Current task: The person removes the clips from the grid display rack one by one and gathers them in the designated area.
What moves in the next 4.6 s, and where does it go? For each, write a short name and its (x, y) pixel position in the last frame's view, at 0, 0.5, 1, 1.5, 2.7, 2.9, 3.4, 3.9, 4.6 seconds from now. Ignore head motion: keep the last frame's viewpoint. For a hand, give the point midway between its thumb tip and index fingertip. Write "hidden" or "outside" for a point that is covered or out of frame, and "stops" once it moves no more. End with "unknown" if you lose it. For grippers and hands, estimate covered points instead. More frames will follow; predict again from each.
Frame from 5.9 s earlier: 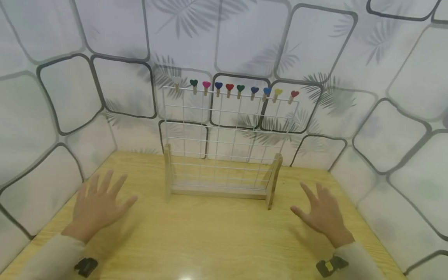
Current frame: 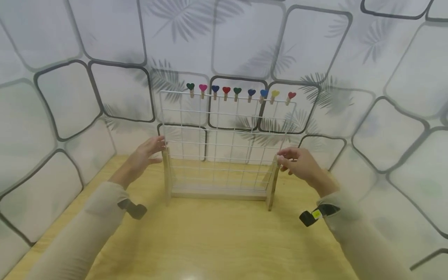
white heart clip: (279, 162) (290, 186) (295, 199) (293, 203) stops
right hand: (277, 157) (289, 182) (292, 196) (292, 201) (294, 194) (292, 185) (286, 156) (262, 124) (216, 83)

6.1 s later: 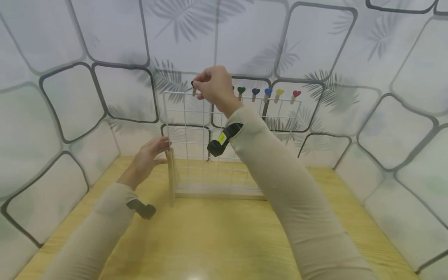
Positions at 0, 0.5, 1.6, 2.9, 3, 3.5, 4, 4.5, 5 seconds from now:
green heart clip: (194, 88) (200, 94) (271, 146) (302, 195) (302, 197) (304, 202) (303, 204) stops
right hand: (194, 84) (201, 90) (269, 142) (301, 191) (302, 193) (303, 199) (304, 200) (306, 188) (296, 164)

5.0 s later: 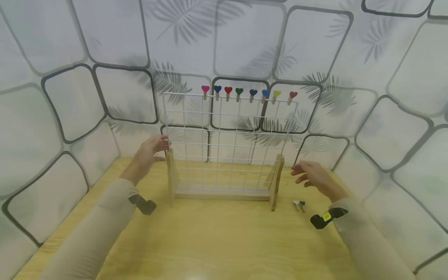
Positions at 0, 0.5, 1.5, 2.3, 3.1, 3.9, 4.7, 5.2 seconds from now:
pink heart clip: (205, 92) (205, 92) (205, 92) (205, 92) (206, 93) (223, 110) (271, 147) (291, 169)
right hand: (294, 164) (267, 136) (229, 92) (206, 81) (206, 89) (225, 107) (271, 144) (293, 166)

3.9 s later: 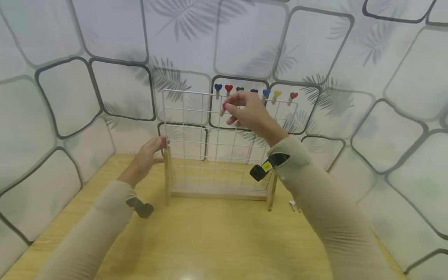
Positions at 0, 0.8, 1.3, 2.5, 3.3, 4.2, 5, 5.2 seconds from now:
pink heart clip: (224, 109) (271, 147) (290, 170) (305, 206) (305, 210) stops
right hand: (225, 105) (270, 144) (290, 167) (304, 204) (306, 197) (279, 146) (248, 102) (240, 95)

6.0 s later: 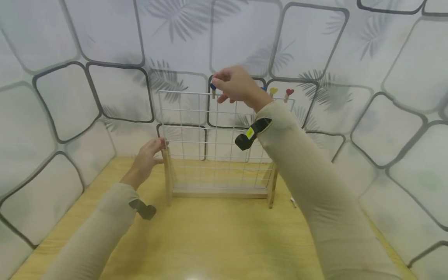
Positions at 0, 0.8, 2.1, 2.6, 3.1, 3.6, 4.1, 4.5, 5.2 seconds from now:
dark blue heart clip: (214, 89) (213, 87) (265, 151) (290, 166) (303, 181) (309, 198) (310, 205) stops
right hand: (212, 82) (213, 86) (264, 150) (289, 163) (301, 178) (308, 194) (309, 204) (309, 204) (308, 173)

